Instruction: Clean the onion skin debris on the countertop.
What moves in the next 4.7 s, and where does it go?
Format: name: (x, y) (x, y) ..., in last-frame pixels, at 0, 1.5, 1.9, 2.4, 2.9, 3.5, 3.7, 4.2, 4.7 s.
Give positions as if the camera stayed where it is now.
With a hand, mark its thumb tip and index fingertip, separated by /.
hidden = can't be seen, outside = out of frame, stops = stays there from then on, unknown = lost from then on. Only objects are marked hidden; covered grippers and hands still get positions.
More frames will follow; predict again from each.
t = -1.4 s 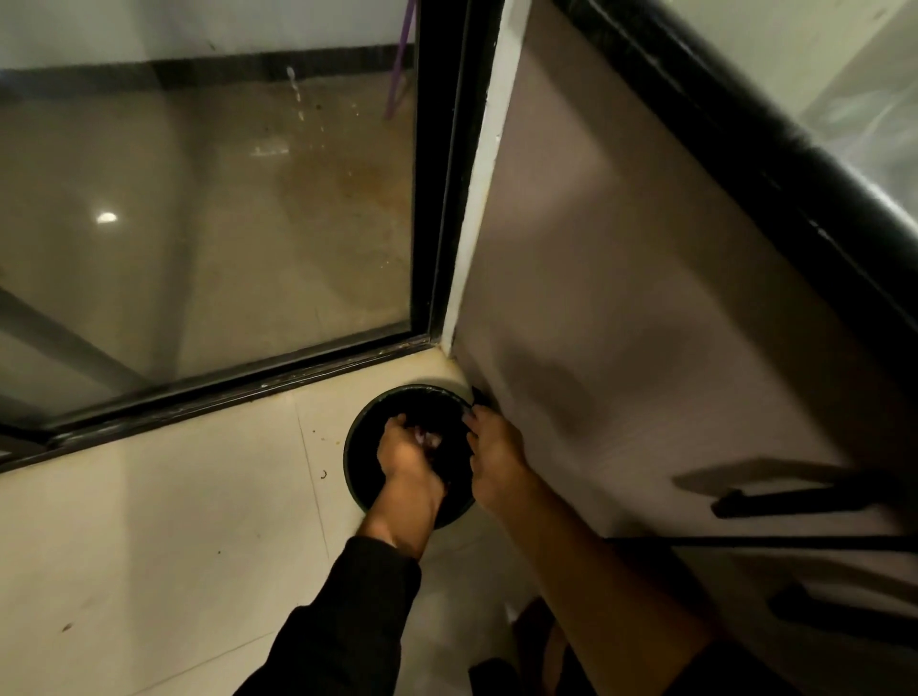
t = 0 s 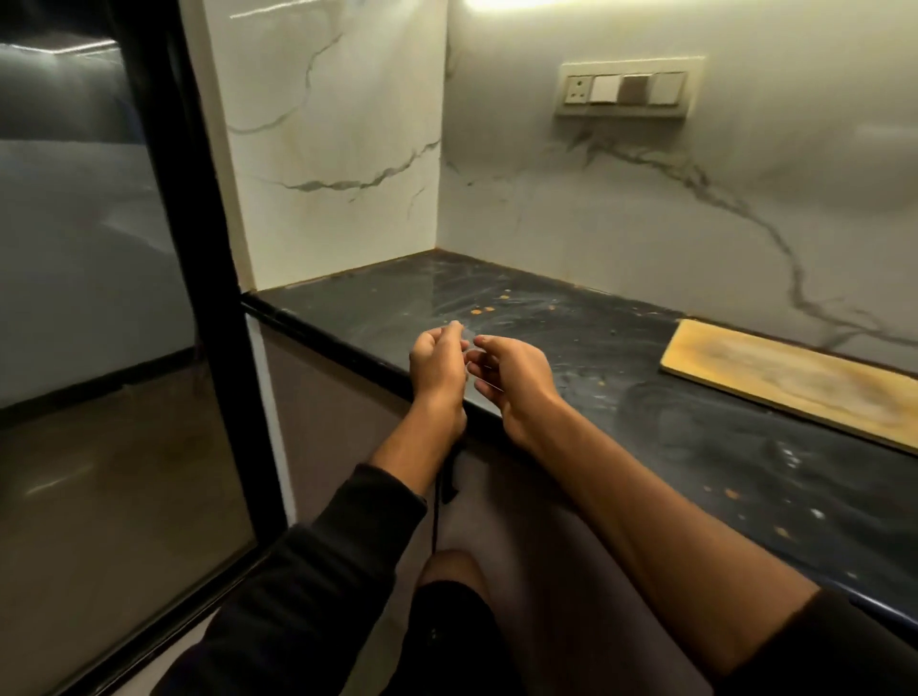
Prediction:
left hand: (454, 328)/(463, 334) (758, 438)/(785, 425) (768, 465)/(781, 439) (746, 444)/(746, 416) (735, 411)/(744, 408) (739, 416)/(746, 404) (744, 429)/(730, 391) (792, 440)/(780, 422) (768, 410)/(778, 400)
right hand: (477, 347)/(469, 348) (799, 457)/(784, 424) (839, 500)/(827, 459) (767, 485)/(781, 445) (741, 503)/(723, 446) (746, 487)/(725, 429) (785, 449)/(764, 406) (896, 497)/(847, 438) (788, 496)/(763, 440)

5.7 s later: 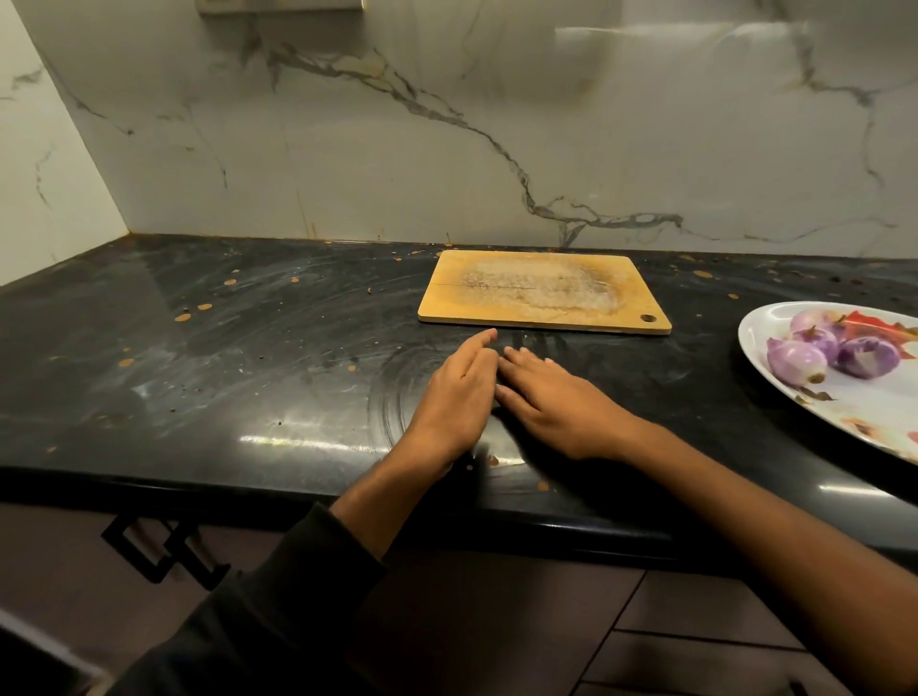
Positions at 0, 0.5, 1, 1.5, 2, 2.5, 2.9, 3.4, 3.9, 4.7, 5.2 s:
small onion skin bits: (561, 402) (541, 392) (548, 388) (548, 388) (548, 388) (533, 389) (522, 390) (516, 380) (480, 339) (471, 353) (446, 376)
left hand: (486, 347)/(496, 325) (478, 344)/(506, 330) (490, 348)/(518, 337) (488, 349)/(515, 335) (490, 351)/(514, 337) (488, 351)/(511, 335) (485, 349)/(510, 333) (483, 349)/(507, 333) (466, 333)/(505, 317) (471, 340)/(511, 320) (439, 342)/(467, 327)
right hand: (496, 390)/(494, 355) (573, 400)/(542, 385) (596, 387)/(575, 361) (516, 397)/(542, 352) (522, 402)/(549, 357) (503, 401)/(517, 357) (545, 407)/(516, 374) (538, 401)/(506, 381) (500, 353)/(492, 339) (491, 366)/(477, 352) (545, 386)/(562, 359)

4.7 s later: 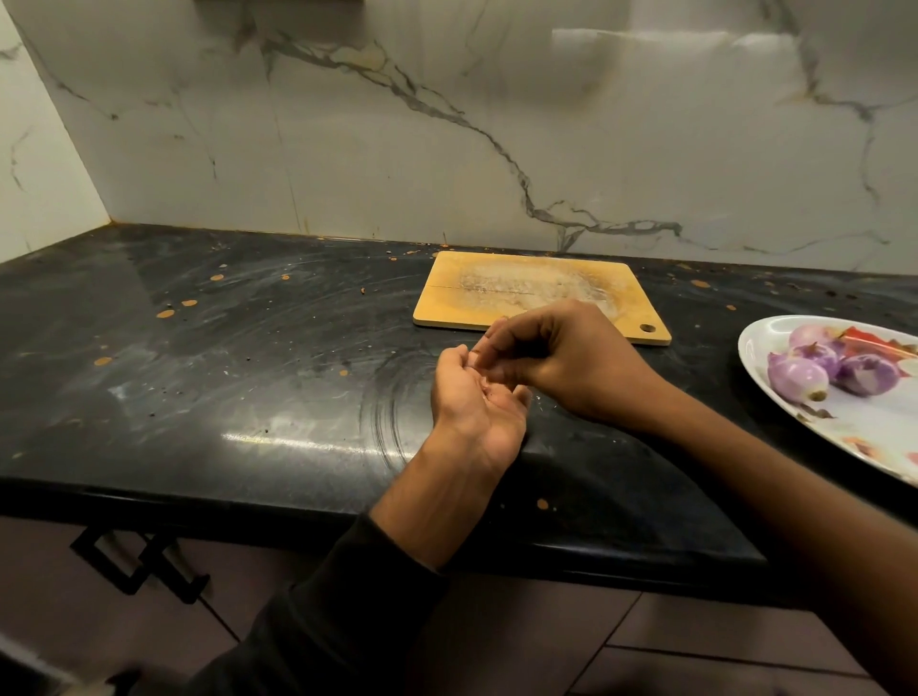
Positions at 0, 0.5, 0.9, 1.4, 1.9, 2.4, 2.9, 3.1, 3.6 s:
small onion skin bits: (478, 370) (448, 392) (448, 393) (448, 392) (445, 393) (447, 378) (305, 391) (93, 443) outside
left hand: (470, 348)/(512, 329) (436, 349)/(467, 335) (438, 349)/(465, 337) (439, 349)/(467, 336) (438, 349)/(472, 334) (441, 342)/(481, 320) (332, 339)/(367, 309) (195, 377)/(219, 346) outside
right hand: (491, 377)/(478, 362) (545, 397)/(562, 368) (525, 410)/(515, 379) (512, 407)/(517, 398) (524, 369)/(521, 375) (476, 381)/(451, 366) (347, 378)/(334, 363) (198, 414)/(186, 408) outside

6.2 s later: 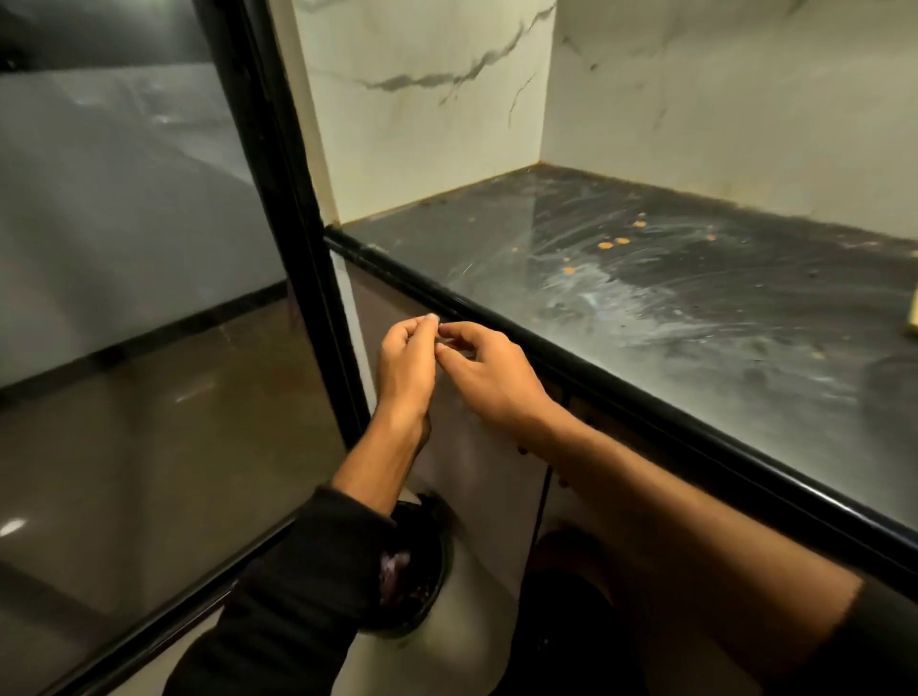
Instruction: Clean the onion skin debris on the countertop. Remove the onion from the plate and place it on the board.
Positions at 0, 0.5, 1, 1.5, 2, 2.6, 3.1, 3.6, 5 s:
wooden cutting board: (914, 309) (914, 309) (914, 309) outside outside outside outside outside outside
right hand: (436, 344)/(432, 325) (749, 291)/(731, 259) outside outside outside outside outside outside unknown

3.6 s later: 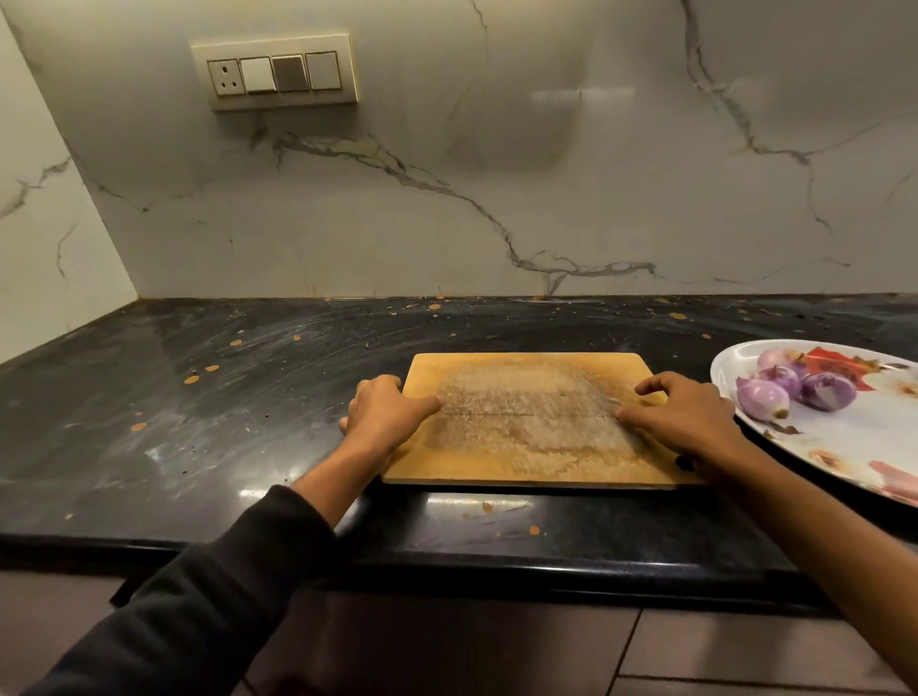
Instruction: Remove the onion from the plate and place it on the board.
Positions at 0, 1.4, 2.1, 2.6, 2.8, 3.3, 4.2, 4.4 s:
pale purple peeled onion: (763, 400) (763, 400) (767, 387) (580, 371) (510, 377) (483, 383) stops
left hand: (438, 395)/(397, 384) (753, 375)/(740, 363) (753, 392)/(754, 355) (584, 373)/(588, 350) (510, 376)/(513, 358) (489, 383)/(489, 364) (579, 339)/(576, 327) (687, 351)/(679, 336)
right hand: (607, 408)/(629, 390) (795, 385)/(790, 377) (749, 390)/(770, 366) (573, 388)/(584, 354) (500, 393)/(510, 362) (474, 400)/(482, 364) (585, 360)/(592, 332) (668, 358)/(677, 336)

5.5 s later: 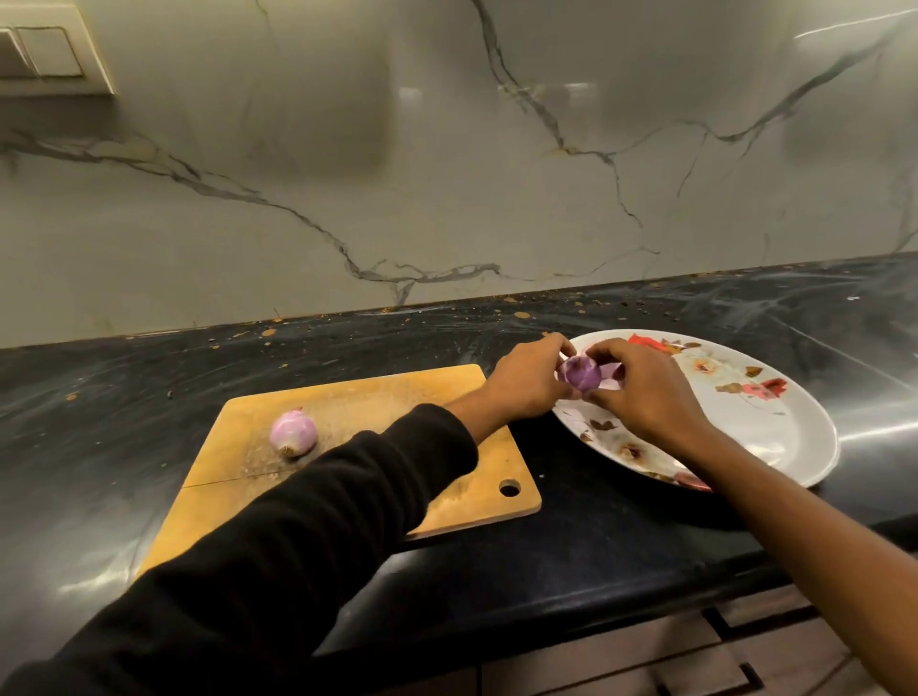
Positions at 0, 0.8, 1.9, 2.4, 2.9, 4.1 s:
purple peeled onion: (581, 373) (351, 412) (343, 429) stops
dark purple peeled onion: (639, 379) (639, 379) (639, 379) (639, 379) (677, 362) (401, 418)
left hand: (577, 395)/(569, 356) (338, 421)/(350, 390) (434, 388)/(433, 344) (620, 390)/(608, 352) (641, 400)/(632, 361) (403, 394)/(412, 386)
right hand: (574, 390)/(584, 350) (337, 430)/(344, 387) (439, 390)/(444, 346) (623, 380)/(630, 343) (670, 365)/(672, 348) (401, 383)/(405, 418)

